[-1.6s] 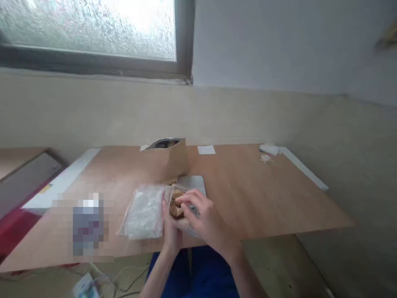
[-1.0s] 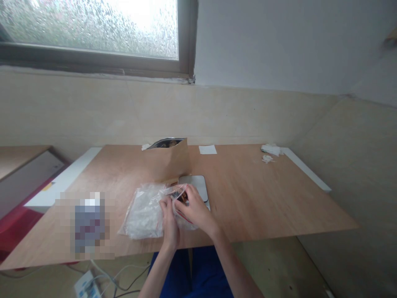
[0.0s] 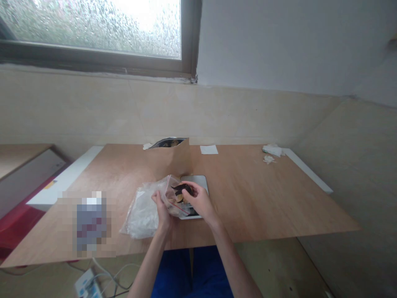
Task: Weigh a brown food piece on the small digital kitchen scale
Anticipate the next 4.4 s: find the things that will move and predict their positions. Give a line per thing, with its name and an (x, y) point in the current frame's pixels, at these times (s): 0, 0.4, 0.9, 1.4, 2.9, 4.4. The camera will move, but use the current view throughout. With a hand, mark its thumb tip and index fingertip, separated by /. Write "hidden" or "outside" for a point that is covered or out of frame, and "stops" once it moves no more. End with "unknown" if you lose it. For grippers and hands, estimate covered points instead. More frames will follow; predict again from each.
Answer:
handful of dark brown dried food pieces: (182, 192) (169, 130) (162, 145) hidden hidden hidden
small bunch of tan dried food pieces: hidden (169, 202) (169, 202) (171, 200) hidden (169, 146)
right hand: (183, 190)/(181, 182) (169, 135)/(165, 123) (163, 147)/(159, 141) (169, 148)/(166, 150) (173, 206)/(165, 198) (167, 142)/(167, 146)

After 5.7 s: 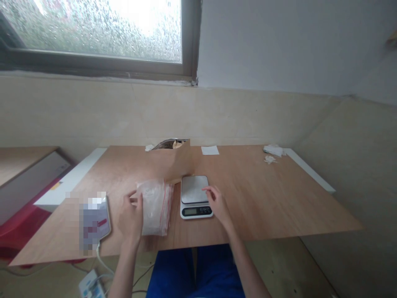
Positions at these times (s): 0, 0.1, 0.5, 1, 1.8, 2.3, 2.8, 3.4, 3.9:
smartphone with white cable: (95, 221) (95, 221) (95, 221) (95, 221) (95, 221) (95, 221) (95, 221) (91, 225) (87, 231)
left hand: (140, 194)/(136, 192) (138, 193)/(126, 188) (167, 199)/(166, 188) (166, 202)/(165, 190) (165, 201)/(164, 192) (163, 202)/(165, 193) unknown
right hand: (208, 191)/(202, 191) (211, 199)/(203, 200) (210, 214)/(199, 209) (210, 214)/(201, 211) (221, 197)/(215, 196) (221, 198)/(215, 198) (221, 198)/(217, 199) (191, 148)/(183, 146) (166, 146)/(168, 150)

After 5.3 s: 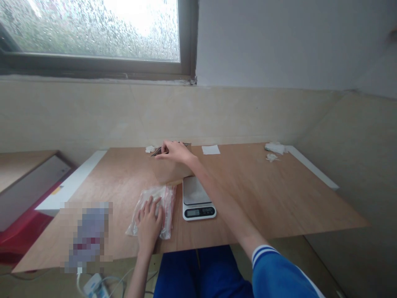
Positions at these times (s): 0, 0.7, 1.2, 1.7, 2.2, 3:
right hand: (156, 156)/(163, 152) (163, 149)/(159, 152) (162, 142)/(154, 144) (202, 172)/(201, 173) (193, 157)/(189, 151) (171, 152)/(171, 156)

